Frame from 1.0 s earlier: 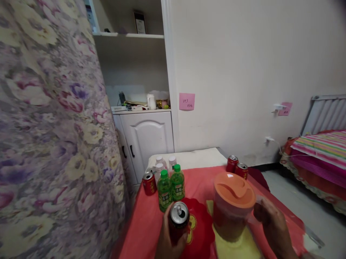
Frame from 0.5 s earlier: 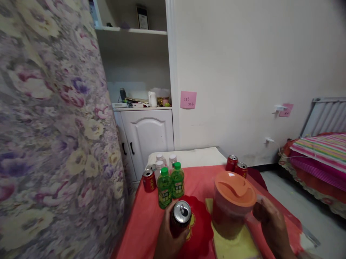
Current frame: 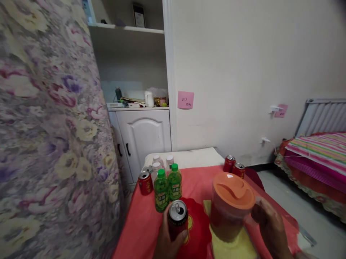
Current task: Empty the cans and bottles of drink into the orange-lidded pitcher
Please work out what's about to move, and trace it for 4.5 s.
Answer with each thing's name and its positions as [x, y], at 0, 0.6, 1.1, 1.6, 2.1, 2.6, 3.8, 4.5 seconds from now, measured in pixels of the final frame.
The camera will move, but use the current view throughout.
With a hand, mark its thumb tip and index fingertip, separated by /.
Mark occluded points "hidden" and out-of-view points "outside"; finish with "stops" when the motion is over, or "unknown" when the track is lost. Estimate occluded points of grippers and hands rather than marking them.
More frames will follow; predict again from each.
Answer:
orange-lidded clear pitcher: [230, 206] [230, 208] [229, 207] [229, 206] hidden hidden [229, 231] hidden
red can with black top band: [178, 220] [177, 214] [184, 212] [181, 217] [183, 217] [184, 219] [188, 224] [188, 224]
left hand: [183, 227]/[172, 206] [184, 221]/[173, 200] [187, 219]/[177, 198] [185, 226]/[175, 203] [188, 227]/[176, 204] [188, 230]/[178, 205] [189, 242]/[185, 208] [190, 242]/[185, 209]

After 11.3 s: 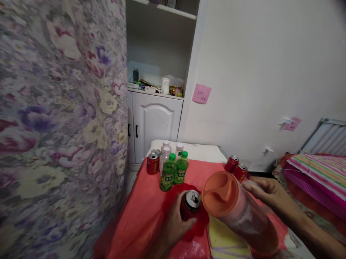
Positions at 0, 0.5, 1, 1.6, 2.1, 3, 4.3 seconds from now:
orange-lidded clear pitcher: [238, 212] [238, 213] [236, 214] [227, 215] [232, 210] [231, 193] [230, 194]
red can with black top band: [190, 206] [190, 206] [190, 206] [187, 204] [184, 201] [184, 202] [188, 207]
left hand: [193, 220]/[189, 192] [193, 221]/[190, 192] [193, 221]/[190, 192] [192, 218]/[188, 190] [188, 214]/[182, 189] [188, 209]/[180, 190] [192, 216]/[184, 193]
right hand: [243, 184]/[259, 197] [242, 184]/[260, 197] [241, 187]/[257, 199] [241, 188]/[258, 203] [257, 188]/[266, 205] [259, 192]/[257, 205] [203, 242]/[204, 219]

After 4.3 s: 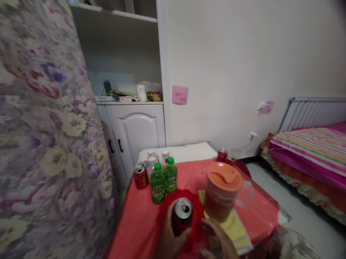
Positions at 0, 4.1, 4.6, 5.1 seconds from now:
red can with black top band: [182, 217] hidden hidden [241, 174]
red can with gold lettering: [141, 178] [139, 178] [135, 183] [127, 215]
left hand: [187, 226]/[176, 203] [146, 180]/[136, 175] [141, 183]/[130, 182] [133, 214]/[122, 214]

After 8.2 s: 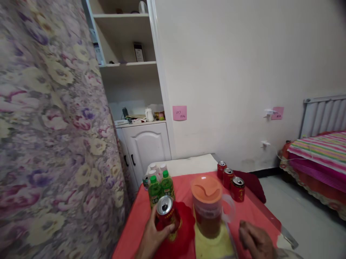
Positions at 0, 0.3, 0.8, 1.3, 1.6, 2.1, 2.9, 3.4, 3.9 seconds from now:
red can with gold lettering: [168, 214] [168, 216] [168, 217] [168, 219] [168, 219] [171, 219] [171, 221] [171, 218] [173, 219]

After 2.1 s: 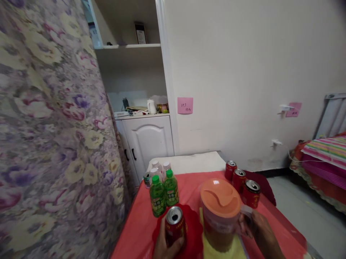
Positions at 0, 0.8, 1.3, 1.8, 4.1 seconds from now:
orange-lidded clear pitcher: [220, 215] [221, 216] [220, 216] [223, 221] [220, 246]
red can with gold lettering: [175, 227] [175, 230] [175, 227] [178, 228] [179, 234]
left hand: [179, 235]/[170, 214] [183, 241]/[173, 214] [182, 238]/[172, 211] [182, 240]/[174, 212] [187, 256]/[179, 218]
right hand: [250, 211]/[241, 228] [250, 214]/[245, 230] [247, 208]/[251, 226] [251, 209]/[251, 225] [219, 205]/[242, 216]

